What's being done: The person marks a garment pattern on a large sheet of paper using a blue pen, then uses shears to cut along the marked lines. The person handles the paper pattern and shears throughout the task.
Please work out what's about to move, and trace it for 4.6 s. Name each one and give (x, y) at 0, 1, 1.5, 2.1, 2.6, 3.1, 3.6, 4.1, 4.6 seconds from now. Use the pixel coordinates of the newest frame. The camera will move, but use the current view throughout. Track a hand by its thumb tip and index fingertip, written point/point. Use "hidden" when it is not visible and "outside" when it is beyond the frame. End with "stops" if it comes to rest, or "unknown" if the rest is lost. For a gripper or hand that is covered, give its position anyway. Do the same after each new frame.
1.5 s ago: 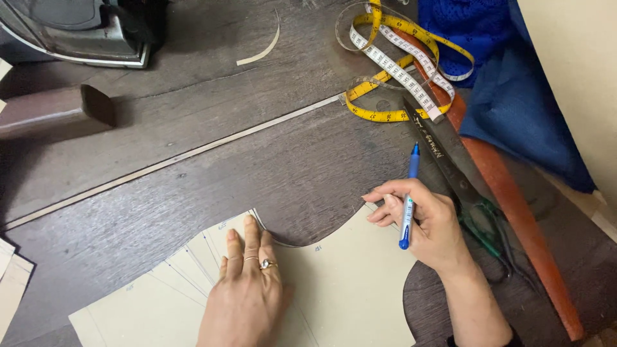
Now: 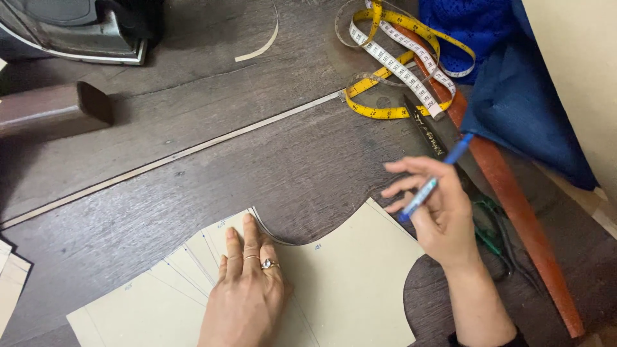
blue pen: (435, 178) (377, 159) (365, 167) (362, 169) (366, 170) (361, 170) (365, 171) stops
left hand: (273, 276)/(263, 245) (291, 282)/(258, 241) (287, 306)/(272, 273) (284, 307)/(271, 274) outside outside outside outside outside
right hand: (404, 195)/(406, 165) (380, 187)/(369, 174) (365, 223)/(366, 186) (365, 224)/(366, 192) stops

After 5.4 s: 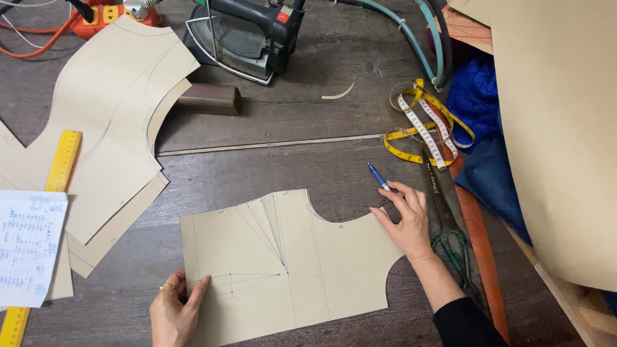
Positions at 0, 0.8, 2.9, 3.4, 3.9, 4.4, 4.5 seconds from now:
cream bodice pattern with blue dart lines: (291, 267) (292, 267) (105, 251) stops
left hand: (204, 279)/(198, 274) (205, 278)/(197, 273) (128, 282)/(95, 276) (311, 274)/(301, 235) stops
right hand: (373, 209)/(380, 190) (373, 209)/(380, 191) (455, 248)/(463, 227) (451, 258)/(457, 233) (447, 262)/(454, 233) stops

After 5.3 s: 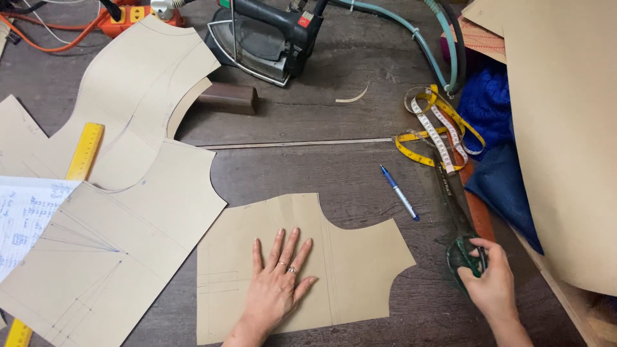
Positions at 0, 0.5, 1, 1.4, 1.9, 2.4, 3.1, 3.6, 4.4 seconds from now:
green-handled shears: (460, 224) (435, 236) (410, 225) (408, 223) (391, 225) (404, 246) (400, 259) (391, 259) (388, 250)
tan bodice pattern piece: (301, 269) (301, 269) (295, 264) (294, 261) (284, 257) (275, 241) (276, 232) (278, 229) (285, 240)
left hand: (316, 279)/(310, 241) (311, 279)/(305, 247) (330, 275)/(344, 260) (353, 270)/(346, 256) (397, 302)/(357, 269) (362, 285)/(354, 285) (364, 277)/(360, 274) (360, 276)/(359, 274) (363, 272)/(359, 267)
right hand: (466, 270)/(474, 242) (428, 266)/(432, 252) (411, 260)/(408, 239) (411, 259)/(409, 244) (394, 268)/(388, 255) (412, 274)/(410, 254) (410, 278)/(404, 281) (405, 277)/(400, 288) (404, 269)/(403, 279)

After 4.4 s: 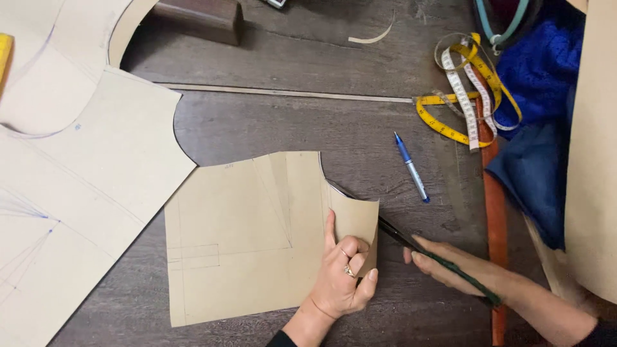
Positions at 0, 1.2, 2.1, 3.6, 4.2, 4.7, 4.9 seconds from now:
green-handled shears: (397, 236) (402, 240) (399, 243) (397, 245) (393, 246) (391, 251) (387, 250)
tan bodice pattern piece: (280, 236) (280, 240) (280, 240) (278, 246) stops
left hand: (374, 269)/(367, 261) (369, 270)/(364, 264) (368, 268)/(363, 266) (365, 269)/(361, 270) (366, 270)/(361, 270) (364, 272)/(359, 271) (362, 274)/(356, 276)
right hand: (412, 258)/(408, 267) (410, 260)/(423, 272) (405, 263)/(408, 276) (402, 263)/(415, 276) (396, 264)/(394, 275) (395, 267)/(397, 275) (388, 266)/(397, 281)

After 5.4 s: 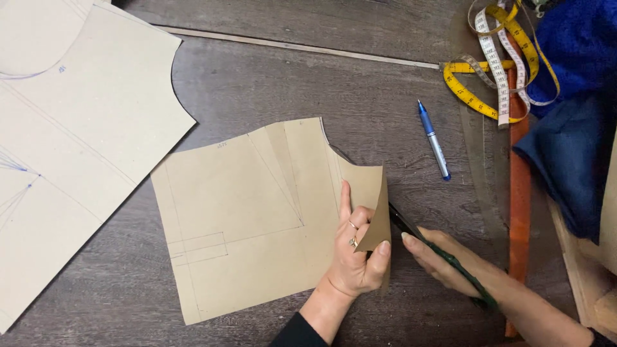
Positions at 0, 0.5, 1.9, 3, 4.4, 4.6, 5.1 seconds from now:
green-handled shears: (403, 226) (403, 226) (398, 220) (394, 216) (383, 217) stops
tan bodice pattern piece: (284, 216) (285, 216) (277, 225) stops
left hand: (385, 242)/(377, 244) (384, 242)/(377, 245) (301, 237)/(281, 273) (303, 236)/(282, 269) (309, 231)/(298, 265) (313, 230)/(287, 239) (314, 235)/(288, 160)
right hand: (403, 240)/(418, 259) (402, 243)/(402, 255) (399, 238)/(423, 258) (393, 232)/(415, 251) (380, 230)/(403, 251) stops

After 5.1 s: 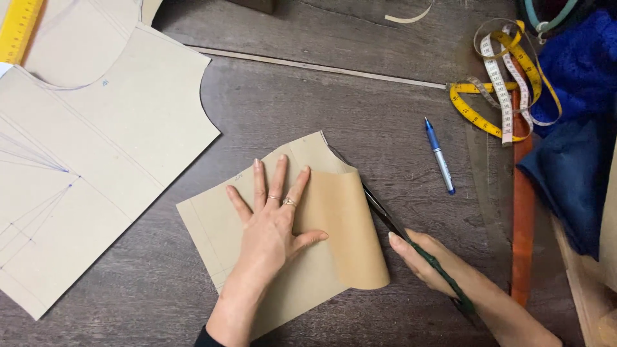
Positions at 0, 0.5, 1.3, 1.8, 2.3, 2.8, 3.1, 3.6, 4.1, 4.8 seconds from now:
green-handled shears: (389, 224) (385, 225) (379, 221) (376, 224) (374, 223) (372, 222) (372, 222) (367, 219) (365, 216) (464, 230)
tan bodice pattern piece: (293, 231) (293, 231) (292, 232) (291, 233) (291, 233) (289, 233) (289, 232) (289, 232) (288, 231) (326, 230)
left hand: (325, 240)/(304, 170) (325, 241)/(299, 167) (326, 242)/(299, 168) (325, 243)/(300, 168) (327, 246)/(299, 169) (326, 245)/(299, 169) (326, 245)/(299, 169) (326, 245)/(299, 169) (326, 244)/(300, 168) (299, 240)/(310, 182)
right hand: (388, 238)/(408, 259) (384, 233)/(405, 256) (379, 231)/(395, 257) (374, 234)/(388, 262) (374, 228)/(376, 255) (370, 229)/(366, 254) (370, 229)/(374, 256) (366, 221)/(359, 250) (362, 221)/(364, 255) (451, 250)/(462, 242)

